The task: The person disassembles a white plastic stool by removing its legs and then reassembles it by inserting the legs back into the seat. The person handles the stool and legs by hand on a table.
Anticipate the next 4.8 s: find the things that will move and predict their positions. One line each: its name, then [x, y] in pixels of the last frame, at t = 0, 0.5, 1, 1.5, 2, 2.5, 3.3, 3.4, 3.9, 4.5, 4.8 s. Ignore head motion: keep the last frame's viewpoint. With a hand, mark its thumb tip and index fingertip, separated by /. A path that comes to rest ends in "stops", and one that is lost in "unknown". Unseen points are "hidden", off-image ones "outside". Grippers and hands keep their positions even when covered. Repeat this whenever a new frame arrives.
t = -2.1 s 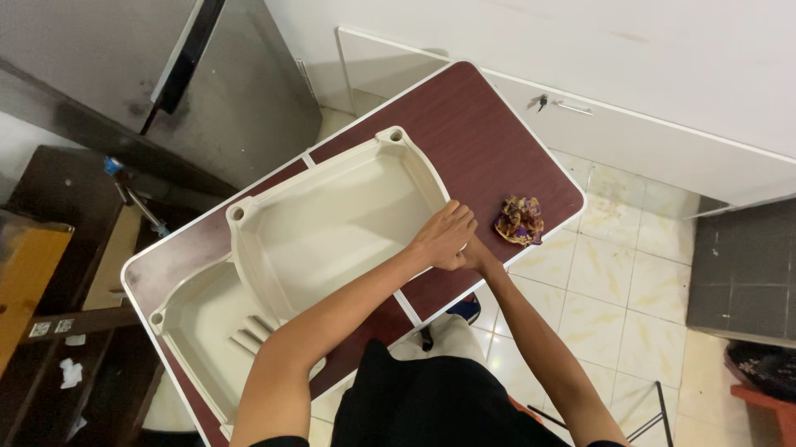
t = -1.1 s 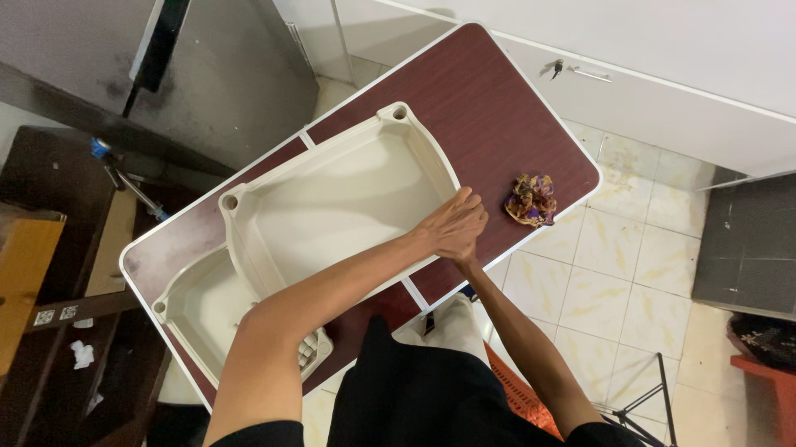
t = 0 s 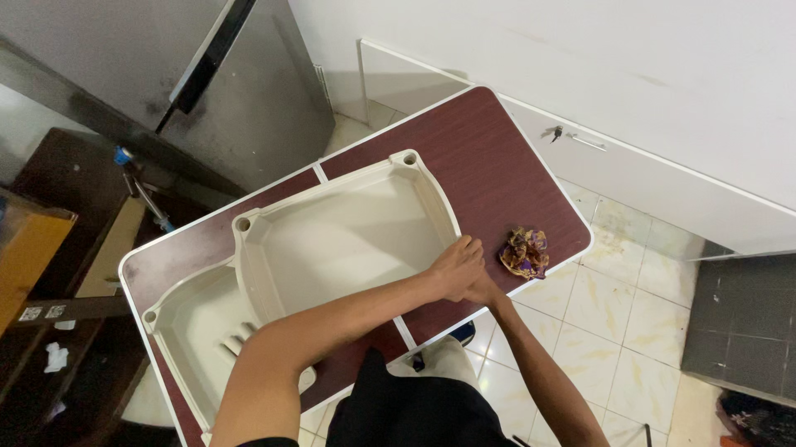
left hand: [459, 282]/[463, 266] [456, 283]/[451, 273] [454, 279]/[451, 272] [451, 283]/[454, 269] [480, 282]/[471, 251] [415, 240]/[416, 203] [215, 284]/[184, 258] [200, 298]/[170, 276] [215, 340]/[203, 324] [270, 326]/[274, 310] [283, 318]/[281, 311]
right hand: [446, 290]/[445, 257] [436, 286]/[429, 263] [430, 276]/[433, 247] [437, 284]/[432, 259] [455, 293]/[454, 245] [462, 196]/[476, 168] [246, 278]/[226, 229] [232, 295]/[207, 251] [225, 364]/[210, 346] [255, 368]/[242, 355] [246, 366]/[247, 353]

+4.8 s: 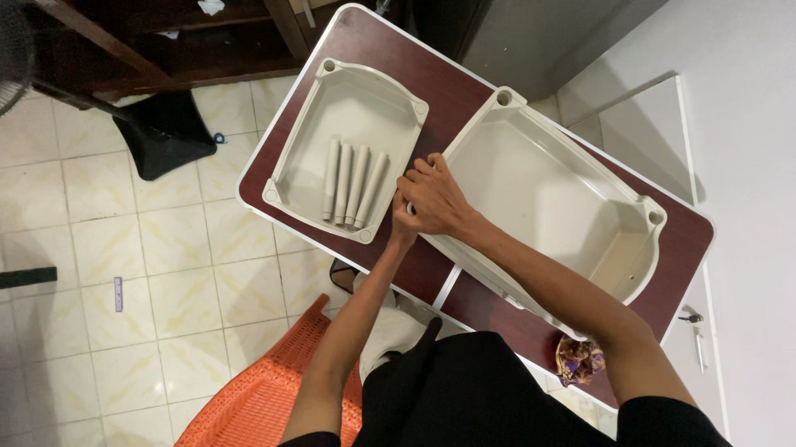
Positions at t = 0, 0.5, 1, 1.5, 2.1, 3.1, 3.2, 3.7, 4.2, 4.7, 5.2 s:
white plastic tiered tray rack: [539, 216] [540, 224] [544, 222] [541, 216] [542, 215] [542, 204] [543, 206] [545, 201] [541, 201] [547, 209] [547, 209]
left hand: [423, 197]/[423, 190] [422, 200]/[420, 187] [427, 198]/[429, 192] [427, 195]/[426, 193] [428, 193]/[421, 191] [432, 196]/[436, 198] [433, 195]/[436, 197] [429, 198]/[426, 204] [424, 197]/[427, 192] [432, 145]/[445, 134] [510, 130]/[533, 103]
right hand: [405, 208]/[413, 200] [407, 219]/[402, 206] [408, 213]/[407, 206] [406, 209]/[410, 206] [408, 206]/[417, 206] [413, 207]/[422, 203] [412, 206]/[422, 202] [420, 204]/[427, 200] [415, 207]/[421, 199] [420, 197]/[430, 157] [549, 198]/[591, 156]

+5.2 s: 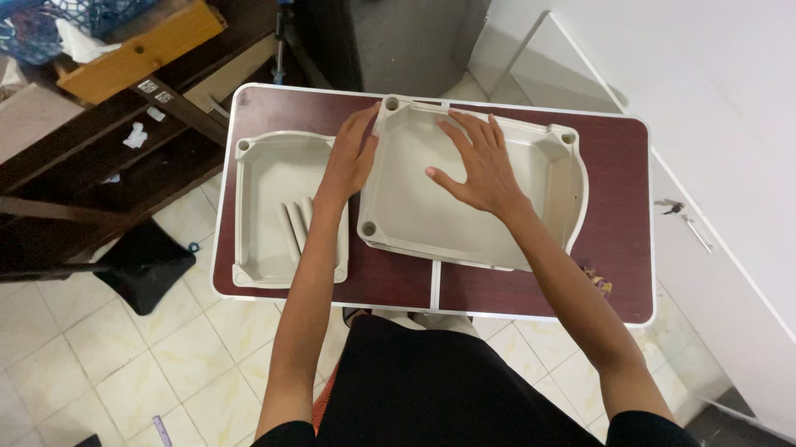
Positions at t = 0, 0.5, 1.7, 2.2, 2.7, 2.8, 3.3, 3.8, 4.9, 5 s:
white plastic tiered tray rack: [473, 184] [473, 184] [456, 185] [460, 193] [467, 197] [465, 198] [459, 201] [457, 200] [467, 202] [465, 203]
left hand: [372, 135]/[378, 105] [415, 141]/[424, 123] [559, 205]/[581, 203] [570, 192]/[586, 188] [587, 175]/[596, 155] [584, 168]/[591, 148] [564, 141]/[571, 121] [564, 137]/[568, 118] [546, 113]/[547, 97] [534, 111]/[533, 96]
right hand: [428, 173]/[441, 124] [546, 175]/[571, 142] [552, 252]/[581, 241] [570, 244]/[597, 228] [594, 216]/[619, 194] [593, 209]/[619, 188] [589, 180]/[603, 158] [556, 234]/[572, 233] [526, 266]/[514, 267] [532, 263]/[514, 267]

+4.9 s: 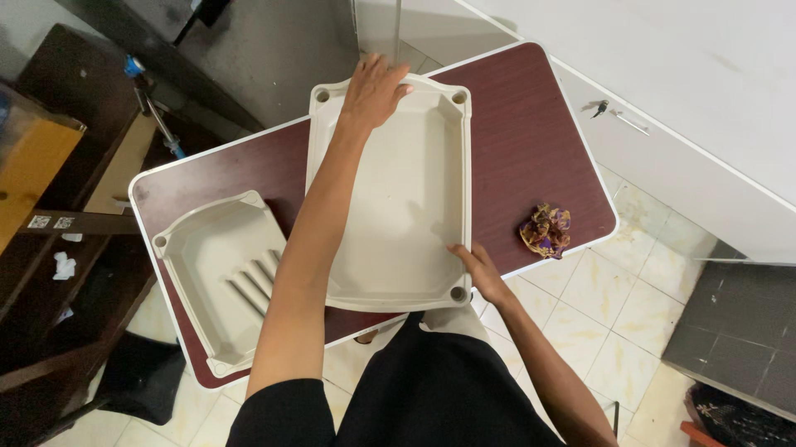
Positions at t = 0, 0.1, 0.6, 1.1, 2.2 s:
white plastic tiered tray rack: [389, 195] [387, 197] [391, 190] [387, 179] [392, 184]
left hand: [410, 87]/[403, 71] [398, 89]/[390, 75] [352, 89]/[340, 70] [322, 95]/[307, 90] [302, 138]/[323, 86]
right hand: [454, 245]/[448, 247] [457, 241]/[449, 247] [469, 200]/[478, 198] [462, 164]/[473, 161] [489, 231]/[506, 187]

